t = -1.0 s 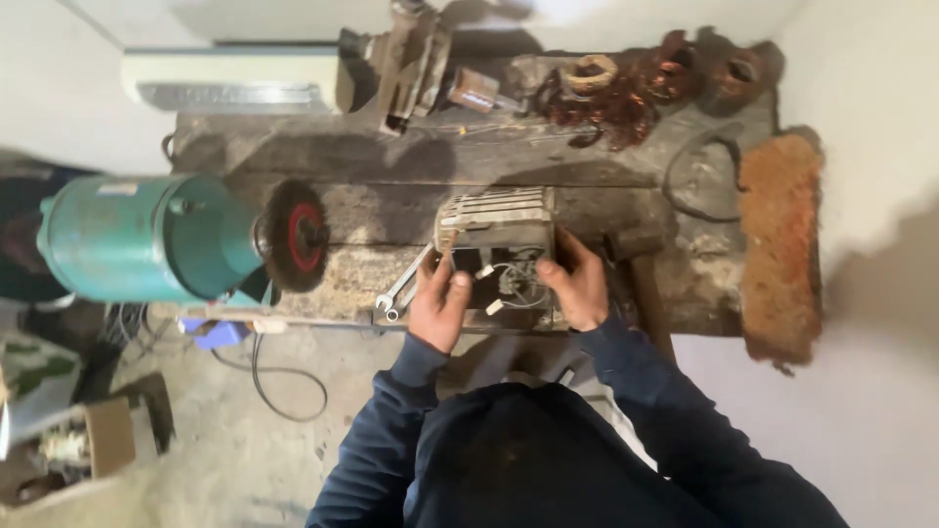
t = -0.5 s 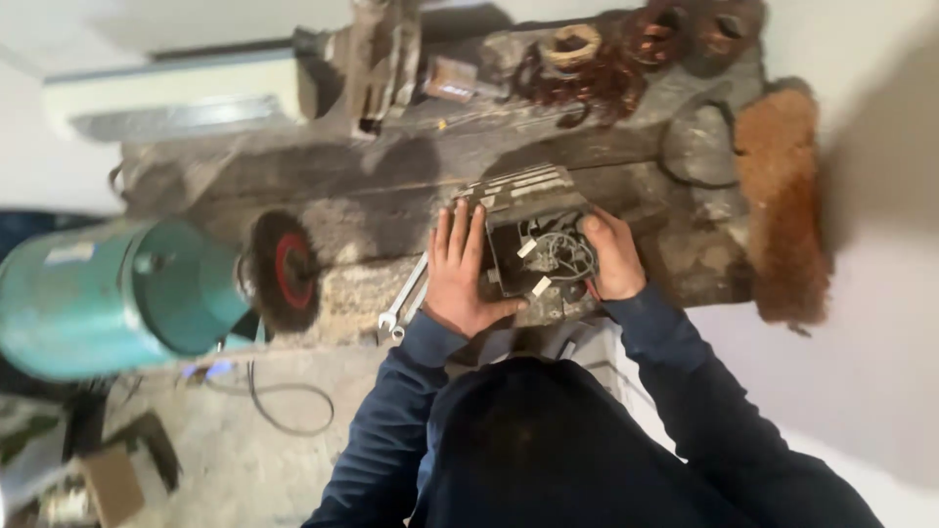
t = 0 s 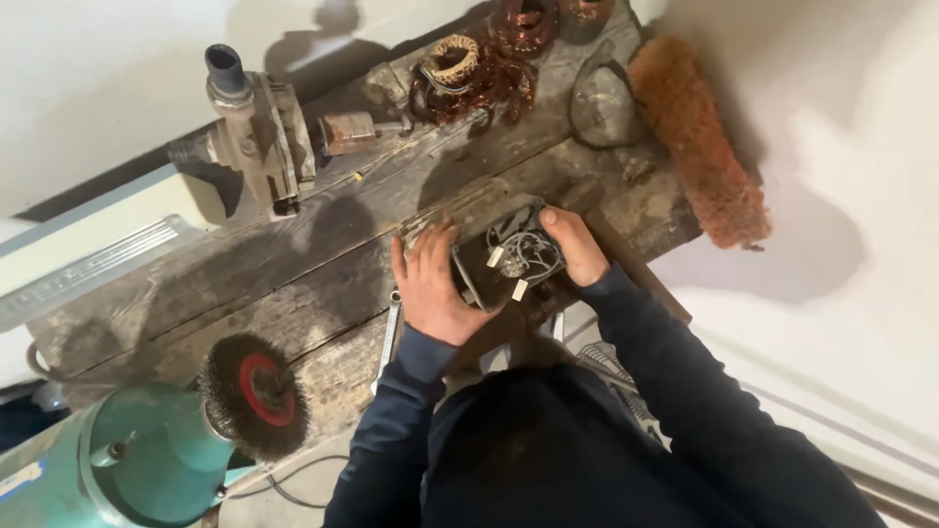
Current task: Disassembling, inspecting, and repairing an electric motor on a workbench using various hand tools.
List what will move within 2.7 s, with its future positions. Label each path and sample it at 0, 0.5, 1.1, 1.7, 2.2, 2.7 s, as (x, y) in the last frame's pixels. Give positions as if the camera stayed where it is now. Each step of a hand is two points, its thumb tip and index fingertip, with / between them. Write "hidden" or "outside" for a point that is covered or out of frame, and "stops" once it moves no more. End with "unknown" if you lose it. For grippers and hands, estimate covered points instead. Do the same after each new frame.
gray finned electric motor with open wiring box: (496, 249) (498, 232) (496, 221) (496, 221) (487, 195) (509, 212)
long screwdriver with dark handle: hidden hidden hidden hidden (560, 252) (721, 291)
left hand: (513, 293)/(451, 224) (514, 272)/(451, 220) (520, 261)/(449, 213) (521, 267)/(457, 218) (503, 242)/(433, 182) (524, 262)/(458, 201)
right hand: (549, 211)/(517, 219) (574, 285)/(573, 242) (583, 294)/(581, 235) (535, 297)/(544, 272) (530, 295)/(542, 260) (757, 328)/(735, 286)

